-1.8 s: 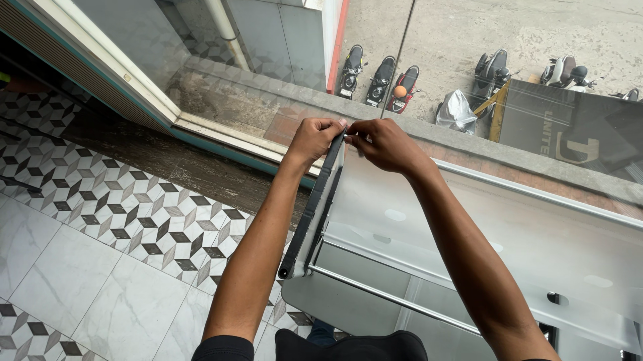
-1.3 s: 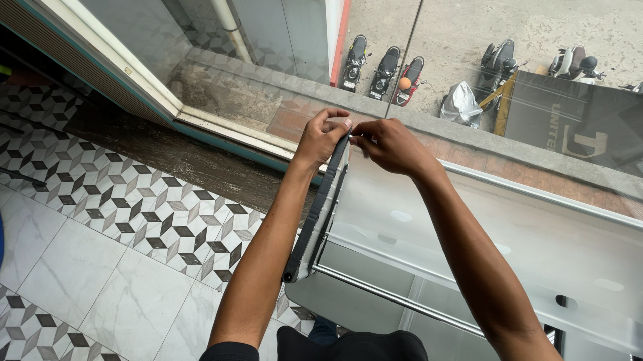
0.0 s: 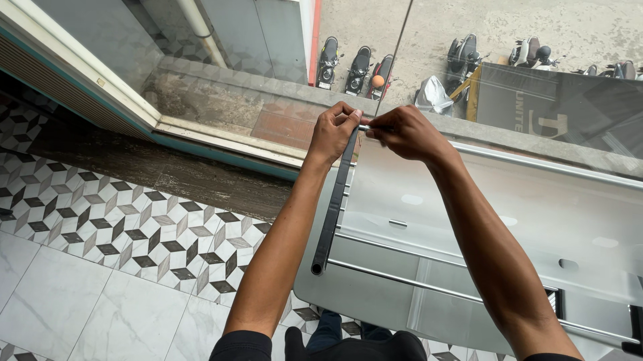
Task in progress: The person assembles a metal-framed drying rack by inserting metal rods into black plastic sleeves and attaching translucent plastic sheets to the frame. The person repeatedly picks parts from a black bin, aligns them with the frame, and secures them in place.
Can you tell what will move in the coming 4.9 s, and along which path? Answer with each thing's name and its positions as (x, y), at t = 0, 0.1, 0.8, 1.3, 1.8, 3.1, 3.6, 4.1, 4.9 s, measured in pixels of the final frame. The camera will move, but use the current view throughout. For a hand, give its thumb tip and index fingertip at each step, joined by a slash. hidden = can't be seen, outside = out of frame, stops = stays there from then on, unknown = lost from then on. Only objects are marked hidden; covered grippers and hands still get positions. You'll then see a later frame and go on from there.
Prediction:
long metal rod: (522, 160) (525, 161) (579, 193) stops
long metal rod: hidden hidden hidden hidden hidden hidden (610, 266) outside outside
left hand: (359, 111)/(360, 122) (361, 112)/(361, 123) (356, 123)/(360, 108) outside outside (495, 321)/(497, 308) (540, 341)/(547, 332) outside outside
right hand: (368, 133)/(369, 134) (371, 134)/(371, 136) (632, 247)/(642, 228) outside outside outside outside outside outside

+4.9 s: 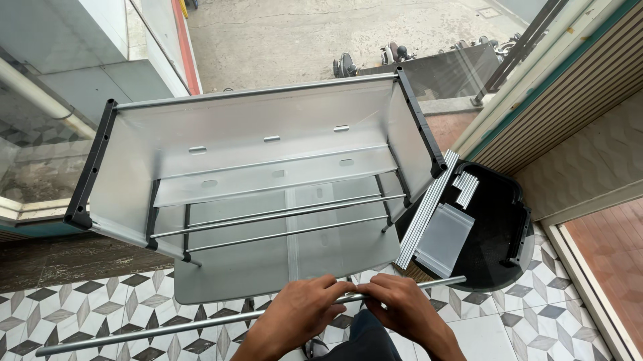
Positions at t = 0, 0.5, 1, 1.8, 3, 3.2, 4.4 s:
long metal rod: (256, 314) (260, 258) (274, 203) (267, 182) (237, 155) (235, 158) (290, 138)
black plastic side bracket: (93, 162) (93, 162) (93, 162) (93, 162) (93, 162) (93, 162) (122, 171)
left hand: (343, 311)/(353, 289) (313, 235)/(328, 211) (339, 143)/(348, 127) (336, 132)/(346, 123) (344, 118)/(350, 126) (345, 117)/(350, 119) (126, 142)/(135, 148)
right hand: (368, 303)/(358, 288) (363, 217)/(357, 201) (417, 133)/(421, 112) (410, 100)/(404, 96) (410, 98)/(403, 93) (408, 102)/(402, 98) (183, 142)/(162, 134)

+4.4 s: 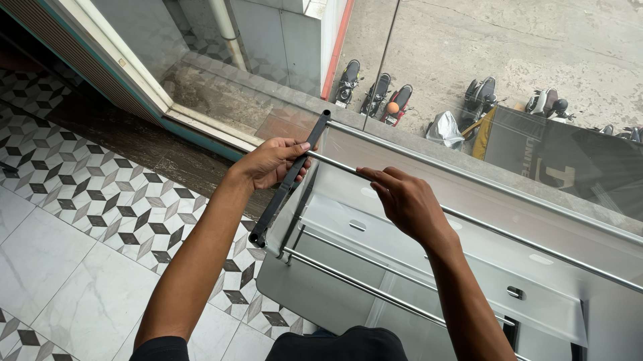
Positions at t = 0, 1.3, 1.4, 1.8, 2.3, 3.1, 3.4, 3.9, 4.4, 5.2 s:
long metal rod: hidden hidden hidden hidden hidden hidden hidden (540, 302) (543, 306) outside
black plastic side bracket: (291, 176) (292, 175) (293, 175) (285, 171) (274, 168) hidden hidden hidden hidden hidden
left hand: (306, 144)/(310, 151) (303, 141)/(313, 158) (304, 141)/(313, 157) (298, 137)/(303, 149) (286, 143)/(278, 136) outside (513, 360)/(514, 360) (489, 336)/(490, 319) (489, 333)/(491, 319) outside
right hand: (372, 186)/(356, 167) (373, 182)/(354, 170) (374, 181)/(353, 169) (398, 206)/(388, 187) (450, 348)/(446, 336) outside outside/(525, 359) (498, 359)/(499, 338) outside/(499, 340) outside

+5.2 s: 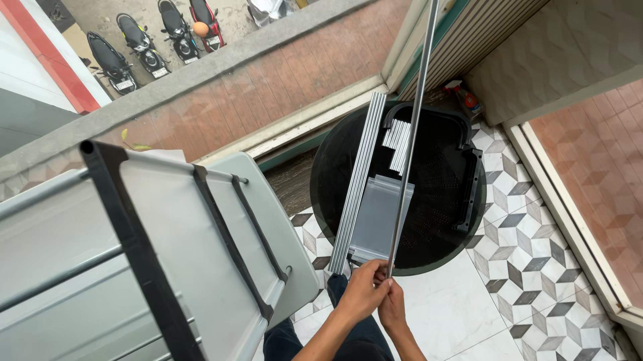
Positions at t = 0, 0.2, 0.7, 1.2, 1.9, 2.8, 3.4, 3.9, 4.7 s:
long metal rod: (413, 135) (435, 121) outside outside outside outside outside outside outside
left hand: (390, 280)/(389, 265) (421, 350)/(410, 298) outside outside/(101, 356) outside/(138, 314) (111, 324)/(141, 311) (136, 331)/(140, 287) (141, 321)/(164, 294) (89, 265)/(99, 230)
right hand: (383, 278)/(372, 270) (404, 301)/(401, 292) outside (213, 330)/(208, 295) (228, 277)/(222, 234) (239, 259)/(235, 232) (248, 243)/(245, 229) (232, 236)/(238, 249) (235, 227)/(241, 211)

